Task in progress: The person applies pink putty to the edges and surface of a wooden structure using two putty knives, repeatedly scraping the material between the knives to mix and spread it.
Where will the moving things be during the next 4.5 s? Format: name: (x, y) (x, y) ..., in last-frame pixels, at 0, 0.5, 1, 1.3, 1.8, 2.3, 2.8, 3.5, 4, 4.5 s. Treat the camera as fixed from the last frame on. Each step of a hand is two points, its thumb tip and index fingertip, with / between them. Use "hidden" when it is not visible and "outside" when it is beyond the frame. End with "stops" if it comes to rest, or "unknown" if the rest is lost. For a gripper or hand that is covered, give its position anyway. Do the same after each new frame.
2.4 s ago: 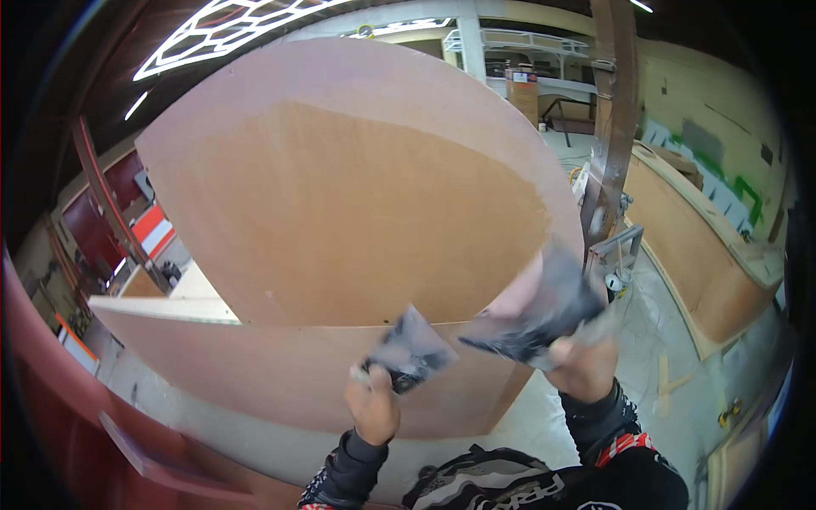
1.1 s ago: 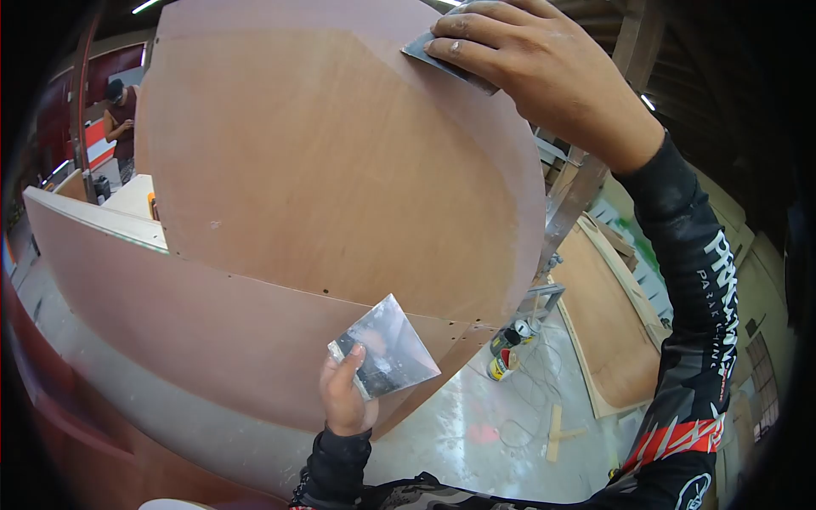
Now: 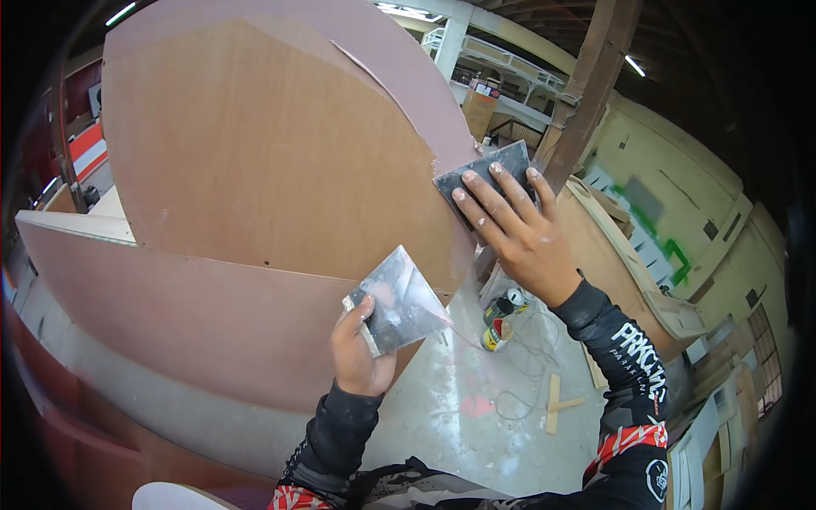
shiny metal putty knife: (396, 303) (402, 325) (334, 310) (369, 331) (375, 320) (387, 326) (388, 327) (345, 348) (350, 354) (392, 351)
wide dark putty knife: (487, 185) (491, 257) (464, 244) (260, 26) (405, 87) (477, 182) (476, 243) (496, 300) outside (494, 198)
left hand: (366, 300)/(377, 282) (379, 326)/(386, 310) (298, 311)/(318, 285) (342, 326)/(357, 308) (348, 314)/(367, 298) (360, 322)/(379, 303) (360, 324)/(371, 304) (317, 341)/(333, 318) (324, 354)/(335, 335) (367, 347)/(379, 329)
right hand: (494, 227)/(466, 194) (498, 291)/(477, 263) (498, 270)/(452, 240) (289, 26)/(255, 18) (445, 115)/(382, 107) (495, 220)/(451, 197) (476, 270)/(454, 241) (513, 314)/(493, 284) (413, 15)/outside (496, 216)/(483, 181)

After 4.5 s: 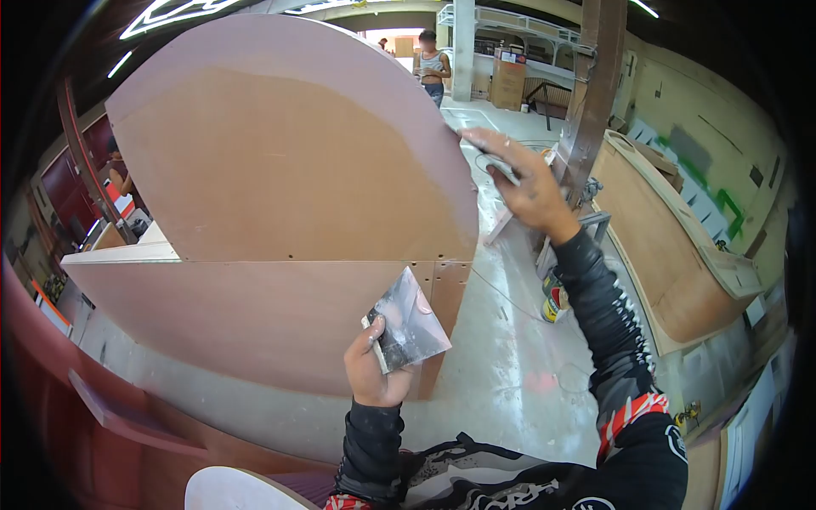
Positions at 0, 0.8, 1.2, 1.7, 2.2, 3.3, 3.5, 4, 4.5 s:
shiny metal putty knife: (405, 323) (451, 325) (353, 303) (361, 307) (366, 297) (415, 316) (379, 287) (415, 316) (362, 290)
wide dark putty knife: (485, 153) (508, 289) (371, 141) (285, 70) (434, 159) (446, 333) (512, 252) (495, 286) (424, 180)
left hand: (378, 320)/(391, 301) (426, 319)/(439, 306) (320, 301)/(336, 279) (333, 300)/(351, 281) (338, 287)/(357, 269) (393, 301)/(412, 296) (357, 276)/(376, 262) (394, 306)/(409, 297) (335, 282)/(353, 267)
right hand: (494, 172)/(465, 137) (510, 321)/(492, 295) (410, 157)/(353, 133) (314, 69)/(283, 56) (454, 191)/(416, 150) (462, 365)/(440, 330) (522, 298)/(506, 240) (496, 320)/(496, 270) (457, 221)/(410, 181)

